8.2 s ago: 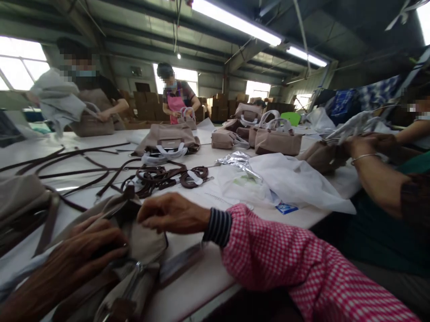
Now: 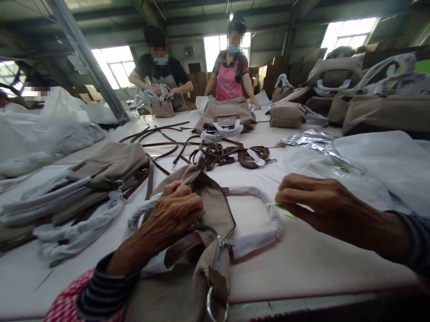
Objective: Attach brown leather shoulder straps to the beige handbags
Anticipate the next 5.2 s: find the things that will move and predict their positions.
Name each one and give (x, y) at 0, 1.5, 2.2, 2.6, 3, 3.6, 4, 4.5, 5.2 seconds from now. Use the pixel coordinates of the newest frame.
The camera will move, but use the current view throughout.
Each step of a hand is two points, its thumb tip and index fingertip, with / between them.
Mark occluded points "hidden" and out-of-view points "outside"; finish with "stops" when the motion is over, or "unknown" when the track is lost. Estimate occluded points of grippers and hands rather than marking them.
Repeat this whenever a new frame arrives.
beige handbag with open zipper: (191, 246) (195, 240) hidden hidden (197, 251) (197, 255) (198, 253) (199, 252) (186, 263)
small green paper tag: (281, 208) hidden hidden hidden (195, 207) (195, 206) (195, 206) (197, 209) hidden

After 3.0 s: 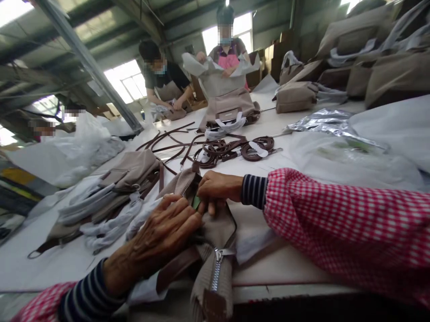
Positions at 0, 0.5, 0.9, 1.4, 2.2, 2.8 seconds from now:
beige handbag with open zipper: (198, 241) (199, 245) (200, 243) (201, 242) (191, 252) (186, 239)
left hand: (194, 224)/(197, 231) (194, 225)/(201, 227) (196, 225)/(202, 228) (198, 224)/(204, 229) (201, 214)/(200, 222) (194, 206)/(190, 211)
right hand: (197, 200)/(199, 204) (216, 211)/(206, 212) (221, 206)/(201, 199) (213, 216)/(208, 213) (200, 210)/(207, 208) (213, 208)/(202, 195)

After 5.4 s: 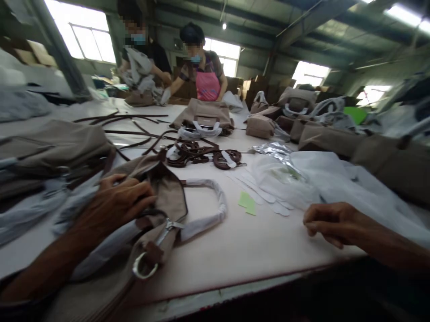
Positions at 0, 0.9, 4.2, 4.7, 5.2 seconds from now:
beige handbag with open zipper: (134, 233) (147, 222) hidden (129, 238) (135, 239)
coiled brown leather strap: (227, 159) (223, 158) (237, 215) (226, 218) (185, 177)
right hand: (302, 221)/(307, 230) (222, 166)/(220, 168) (268, 228)/(264, 231) (254, 242)/(242, 244) (182, 185)/(184, 193)

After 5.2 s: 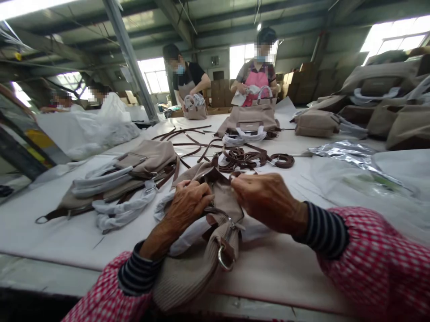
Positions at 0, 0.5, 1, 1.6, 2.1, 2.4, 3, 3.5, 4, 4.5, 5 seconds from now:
beige handbag with open zipper: (202, 233) (205, 235) (204, 234) (204, 234) (203, 234) (198, 235) (206, 238) (204, 246) (206, 246) (204, 244) (200, 244)
coiled brown leather strap: (241, 182) (242, 189) (242, 189) (243, 188) (244, 191) (246, 191) (247, 189) (245, 190) stops
left hand: (213, 195)/(208, 201) (213, 195)/(209, 203) (213, 196)/(208, 204) (214, 197)/(208, 204) (211, 200)/(214, 207) (214, 200)/(216, 196) (218, 193)/(218, 189) (202, 202)/(213, 192) (200, 203)/(211, 194) (204, 195)/(213, 193) (201, 193)/(212, 192)
right hand: (240, 190)/(242, 197) (226, 212)/(234, 219) (224, 209)/(233, 214) (224, 208)/(232, 213) (220, 207)/(225, 213) (216, 205)/(217, 206) (221, 195)/(221, 201) (222, 204)/(218, 206) (214, 206)/(215, 205) (214, 202)/(217, 205) (213, 205)/(213, 206)

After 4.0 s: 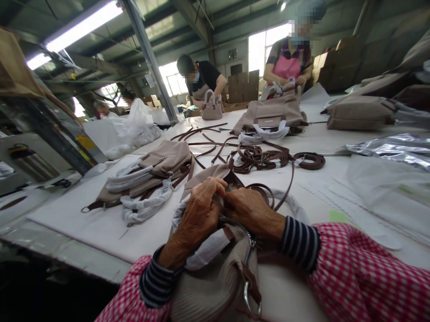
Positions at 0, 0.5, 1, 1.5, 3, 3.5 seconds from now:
coiled brown leather strap: (259, 195) (258, 196) (258, 195) (260, 196) (255, 201) (248, 202)
left hand: (212, 206)/(223, 198) (216, 198)/(226, 196) (212, 196)/(224, 195) (225, 202)/(231, 201) (227, 198)/(228, 205) (227, 196)/(229, 200)
right hand: (227, 209)/(228, 208) (227, 205)/(230, 208) (225, 208)/(226, 209) (231, 194)/(231, 196) (261, 186)/(268, 194) (232, 182)/(243, 190)

